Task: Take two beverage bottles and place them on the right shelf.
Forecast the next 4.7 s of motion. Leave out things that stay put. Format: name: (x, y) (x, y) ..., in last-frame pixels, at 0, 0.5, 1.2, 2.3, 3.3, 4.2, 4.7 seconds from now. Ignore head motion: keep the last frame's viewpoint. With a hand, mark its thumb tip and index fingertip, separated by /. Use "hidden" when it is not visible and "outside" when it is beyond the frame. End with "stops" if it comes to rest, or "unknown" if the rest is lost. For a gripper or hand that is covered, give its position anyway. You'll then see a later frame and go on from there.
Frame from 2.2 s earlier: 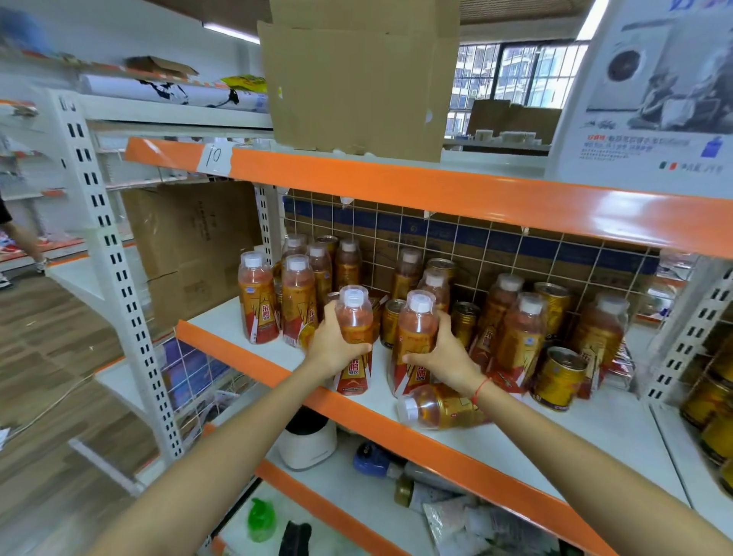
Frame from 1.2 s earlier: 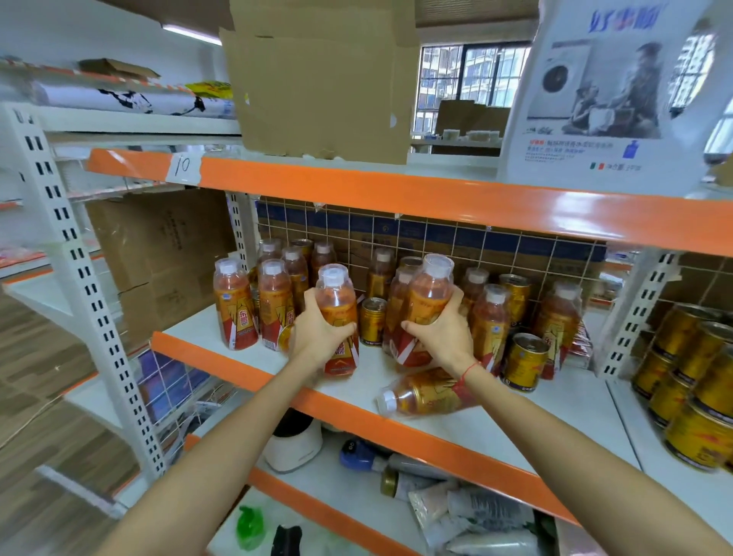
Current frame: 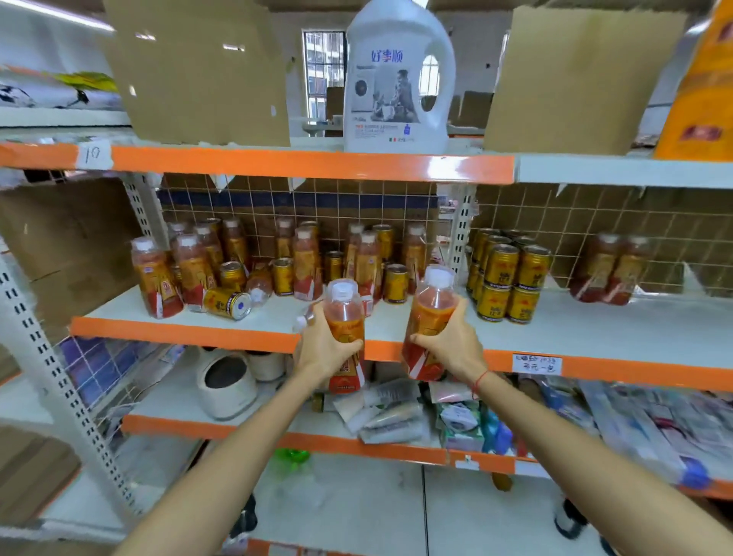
orange drink bottle with white cap: (345, 335) (513, 332) (623, 310) (614, 291) (608, 287) (601, 277) (600, 277)
orange drink bottle with white cap: (431, 323) (633, 337) (728, 313) (675, 295) (661, 291) (640, 280) (640, 279)
left hand: (363, 339)/(329, 304) (539, 339)/(500, 299) (652, 315)/(611, 280) (640, 292)/(607, 267) (622, 320)/(599, 286) (612, 309)/(593, 282) (610, 308)/(590, 280)
right hand: (411, 333)/(448, 295) (605, 347)/(648, 309) (699, 320)/outside (656, 299)/(681, 276) (644, 325)/(656, 293) (625, 311)/(638, 287) (625, 311)/(638, 287)

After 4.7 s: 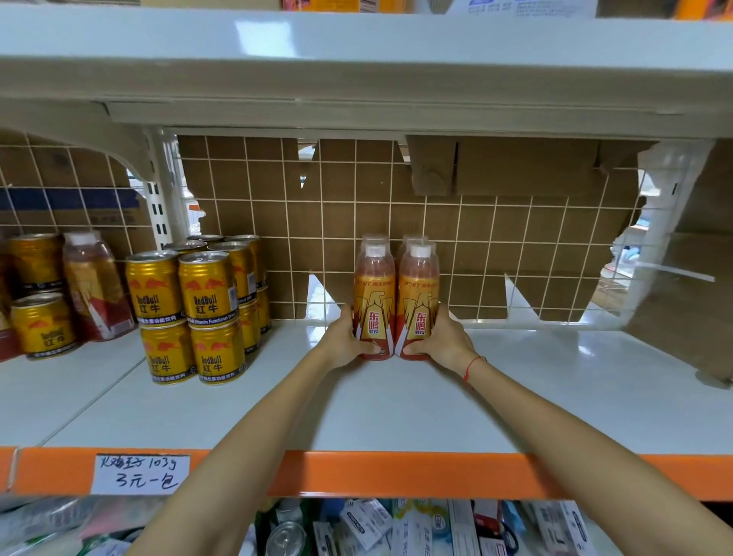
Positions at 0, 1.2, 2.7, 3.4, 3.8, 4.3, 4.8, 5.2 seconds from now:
left hand: (380, 347)/(361, 305) (363, 330)/(346, 305) outside outside outside outside outside outside
right hand: (400, 350)/(426, 313) (418, 327)/(436, 304) (14, 380)/(56, 318) outside outside outside outside outside

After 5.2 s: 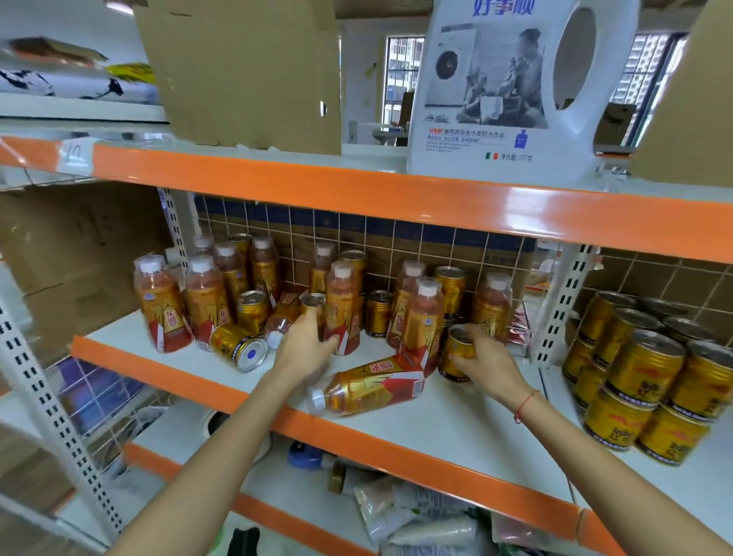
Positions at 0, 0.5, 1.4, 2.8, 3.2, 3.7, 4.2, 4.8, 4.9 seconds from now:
orange drink bottle with white cap: (342, 307) (342, 307) (352, 309) (349, 294) (369, 316) (424, 356) (592, 423) outside outside
orange drink bottle with white cap: (421, 327) (421, 327) (425, 325) (445, 313) (475, 346) (567, 413) outside outside outside
left hand: (336, 334)/(321, 314) (351, 318)/(323, 293) (349, 321)/(341, 286) (370, 299)/(328, 272) (393, 323)/(347, 292) (456, 370)/(406, 326) (641, 450)/(566, 381) outside outside
right hand: (449, 352)/(455, 324) (416, 325)/(431, 298) (409, 323)/(443, 297) (424, 316)/(458, 290) (451, 351)/(493, 314) (535, 413)/(605, 374) outside outside outside

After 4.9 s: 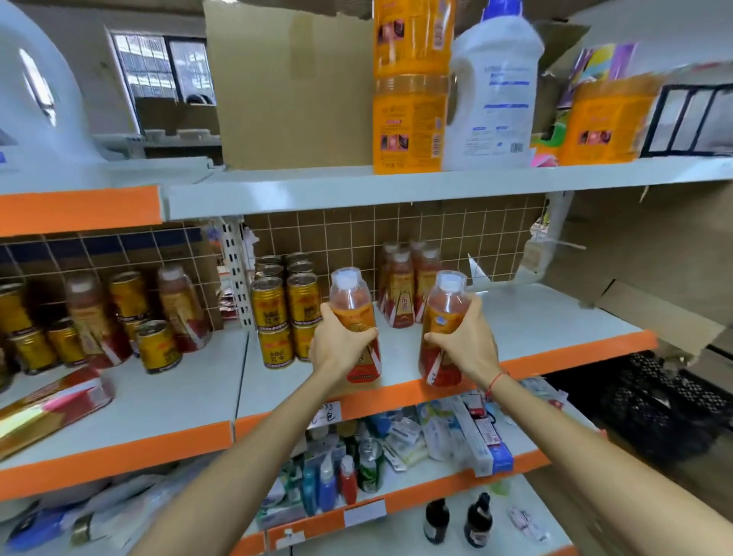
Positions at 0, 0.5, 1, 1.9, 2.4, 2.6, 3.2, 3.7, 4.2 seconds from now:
orange drink bottle with white cap: (354, 326) (384, 302) (415, 305) (416, 308) (420, 307) (421, 304) stops
orange drink bottle with white cap: (444, 328) (457, 304) (462, 300) (456, 304) (452, 304) (448, 302) (443, 297) stops
left hand: (377, 326)/(339, 309) (401, 304)/(366, 287) (426, 306)/(390, 294) (424, 345)/(395, 306) (425, 341)/(400, 305) (426, 336)/(400, 301) stops
right hand: (423, 333)/(458, 298) (440, 310)/(468, 286) (443, 307)/(463, 280) (449, 338)/(457, 296) (446, 344)/(452, 307) (441, 341)/(449, 305) (436, 334)/(443, 298) stops

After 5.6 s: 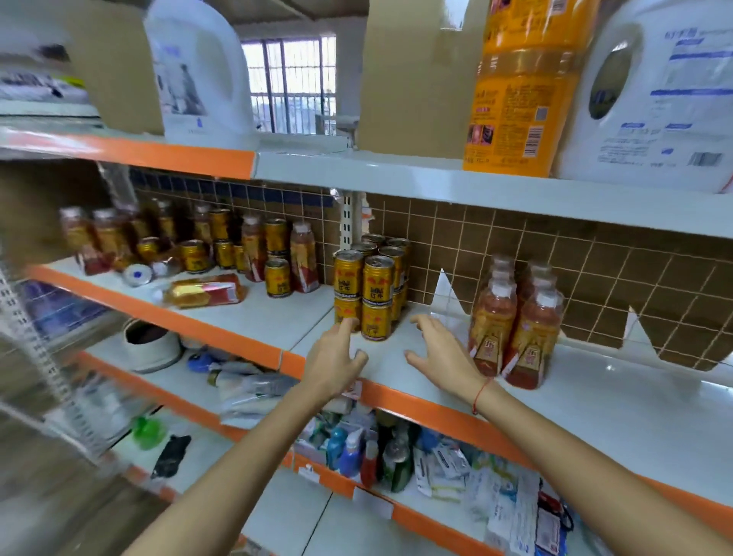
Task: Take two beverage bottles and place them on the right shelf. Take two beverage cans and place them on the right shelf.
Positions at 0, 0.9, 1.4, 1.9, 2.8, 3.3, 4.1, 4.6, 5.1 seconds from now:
gold beverage can: (196, 256) (196, 256) (196, 256) (196, 256) (196, 256) (197, 254) (207, 264) (217, 270) (214, 276)
left hand: (362, 347)/(356, 317) (151, 314)/(149, 289) (173, 280)/(168, 260) (168, 261)/(164, 246) (161, 256)/(162, 241) (182, 258)/(185, 235) (198, 250)/(192, 241) (197, 258)/(213, 245) (200, 263)/(209, 251)
right hand: (403, 347)/(409, 315) (212, 306)/(222, 284) (226, 275)/(232, 257) (219, 259)/(225, 246) (204, 255)/(212, 244) (251, 263)/(262, 245) (262, 266)/(268, 261) (250, 269)/(262, 266) (258, 267)/(277, 272)

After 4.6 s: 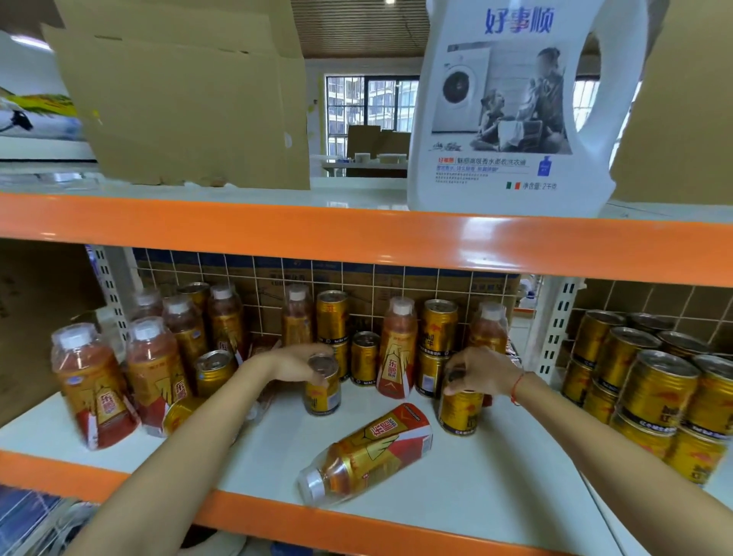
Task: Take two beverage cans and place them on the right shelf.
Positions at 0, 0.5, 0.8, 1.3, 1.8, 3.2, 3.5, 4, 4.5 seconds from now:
gold beverage can: (322, 384) (320, 396) (322, 395) (322, 394) (323, 381) (544, 500) (681, 523) (717, 513) (659, 493)
gold beverage can: (460, 404) (465, 407) (463, 408) (461, 405) (471, 394) (673, 527) outside outside outside
left hand: (325, 381)/(332, 350) (335, 390)/(330, 362) (341, 393)/(332, 367) (339, 408)/(307, 357) (344, 388)/(312, 358) outside/(561, 446) outside/(730, 480) outside outside/(700, 450)
right hand: (444, 392)/(447, 380) (446, 384)/(470, 386) (440, 392)/(447, 382) (440, 419)/(475, 368) (453, 401)/(486, 368) outside/(716, 475) outside outside outside

